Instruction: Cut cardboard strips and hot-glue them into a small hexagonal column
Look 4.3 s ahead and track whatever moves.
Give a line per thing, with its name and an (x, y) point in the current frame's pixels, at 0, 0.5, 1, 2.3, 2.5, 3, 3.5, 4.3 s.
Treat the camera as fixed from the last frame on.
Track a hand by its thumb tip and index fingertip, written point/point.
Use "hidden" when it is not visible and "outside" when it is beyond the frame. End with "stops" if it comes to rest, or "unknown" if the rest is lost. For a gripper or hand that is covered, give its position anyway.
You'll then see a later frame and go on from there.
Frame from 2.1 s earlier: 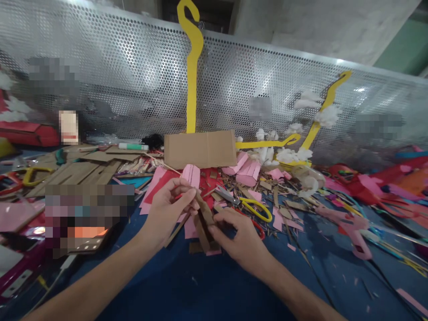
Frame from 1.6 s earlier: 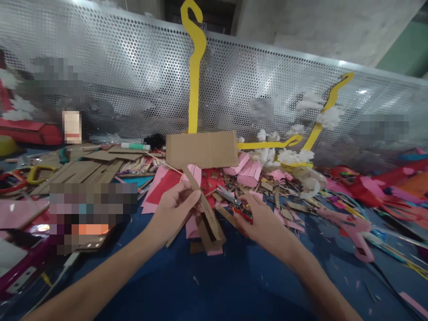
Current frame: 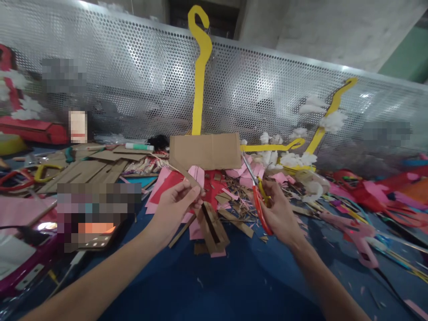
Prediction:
scissors with red and yellow handles: (257, 189) (224, 210) (225, 210) (224, 210) (223, 210) (224, 210) stops
left hand: (205, 188)/(201, 193) (207, 191)/(203, 193) (211, 196)/(207, 198) (210, 195)/(208, 200) (210, 194)/(210, 199) (209, 195)/(210, 196) stops
right hand: (250, 195)/(256, 188) (230, 224)/(232, 205) (229, 224)/(231, 205) (228, 225)/(231, 213) (229, 225)/(231, 212) (226, 224)/(232, 216) (228, 223)/(233, 219) (221, 224)/(234, 213)

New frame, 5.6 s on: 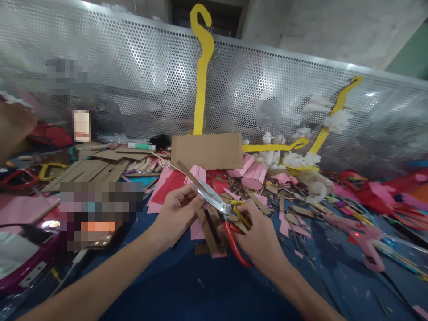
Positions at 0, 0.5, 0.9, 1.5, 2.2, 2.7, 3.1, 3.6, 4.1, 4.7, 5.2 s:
narrow cardboard strip: (193, 178) (193, 178) (194, 178) (200, 186) (200, 184) (201, 185) (201, 186) (202, 186) (204, 191) stops
left hand: (210, 194)/(211, 194) (209, 195)/(210, 194) (208, 192)/(206, 194) (212, 199)/(212, 205) (213, 199)/(213, 200) (209, 196)/(212, 196) (209, 196)/(210, 198) (208, 194)/(209, 196) (214, 202)/(211, 205) stops

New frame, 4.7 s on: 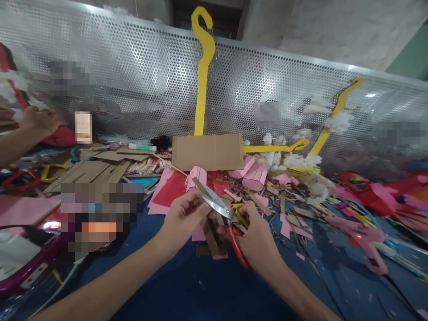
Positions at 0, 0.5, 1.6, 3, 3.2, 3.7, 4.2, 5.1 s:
scissors with red and yellow handles: (229, 217) (229, 216) (229, 217) (235, 205) (226, 210) (221, 214) stops
left hand: (214, 204)/(214, 203) (214, 204)/(214, 204) (213, 200)/(213, 202) (206, 191)/(204, 199) (203, 188)/(203, 193) (208, 191)/(206, 198) (205, 191)/(205, 196) (211, 197)/(209, 207)
right hand: (223, 226)/(240, 219) (223, 225)/(240, 220) (222, 227)/(239, 219) (231, 216)/(237, 212) (227, 225)/(231, 217) (224, 232)/(228, 220) (225, 230)/(228, 218) (224, 234)/(228, 220)

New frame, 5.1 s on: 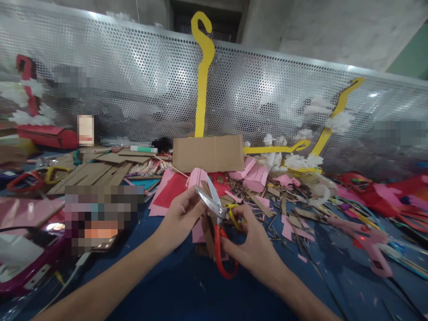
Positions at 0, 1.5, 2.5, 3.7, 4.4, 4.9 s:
narrow cardboard strip: (208, 196) (207, 201) (207, 202) (209, 204) stops

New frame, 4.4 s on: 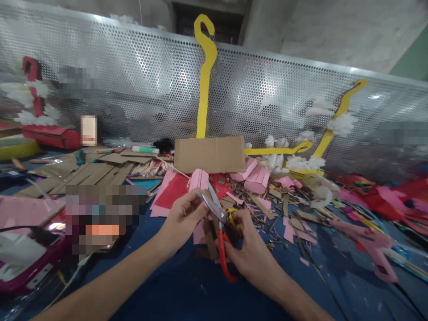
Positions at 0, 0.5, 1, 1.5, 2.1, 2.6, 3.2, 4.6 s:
scissors with red and yellow handles: (223, 221) (223, 221) (224, 221) (224, 221) (236, 211) (239, 208) (228, 200) (228, 200)
narrow cardboard strip: (210, 208) (211, 209) (211, 209) (212, 209) (212, 208) (214, 212) (240, 198) (255, 196)
small hollow cardboard column: (212, 237) (212, 237) (212, 237) (212, 237) (212, 237) (212, 237) (216, 231) (215, 204)
left hand: (212, 202)/(212, 210) (213, 201)/(212, 209) (212, 201)/(210, 209) (212, 201)/(211, 209) (210, 196)/(206, 206) (209, 198)/(208, 206) (219, 238)/(221, 202) (214, 207)/(211, 193)
right hand: (221, 236)/(227, 226) (220, 236)/(227, 226) (221, 235)/(229, 228) (220, 235)/(229, 230) (231, 221)/(236, 220) (246, 211)/(246, 210) (240, 210)/(240, 214) (261, 199)/(248, 208)

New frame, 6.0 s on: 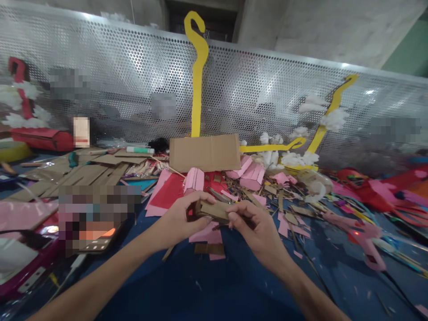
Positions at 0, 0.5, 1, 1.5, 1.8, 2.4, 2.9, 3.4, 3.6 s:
narrow cardboard strip: (215, 210) (215, 212) (215, 212) (218, 203) (220, 204) (220, 204) (219, 201) (234, 209) (242, 223)
small hollow cardboard column: (210, 210) (211, 212) (212, 213) (214, 199) stops
left hand: (210, 220)/(215, 205) (212, 217)/(217, 207) (210, 212)/(217, 207) (203, 197)/(207, 195) (200, 197)/(206, 194) (206, 202)/(208, 195) (207, 203)/(206, 193) (207, 206)/(207, 191) (209, 206)/(209, 191)
right hand: (231, 214)/(229, 218) (230, 214)/(228, 219) (229, 215)/(227, 220) (238, 206)/(239, 203) (238, 208)/(240, 205) (238, 209)/(239, 206) (238, 208)/(240, 204) (257, 197)/(257, 190) (255, 198)/(254, 189)

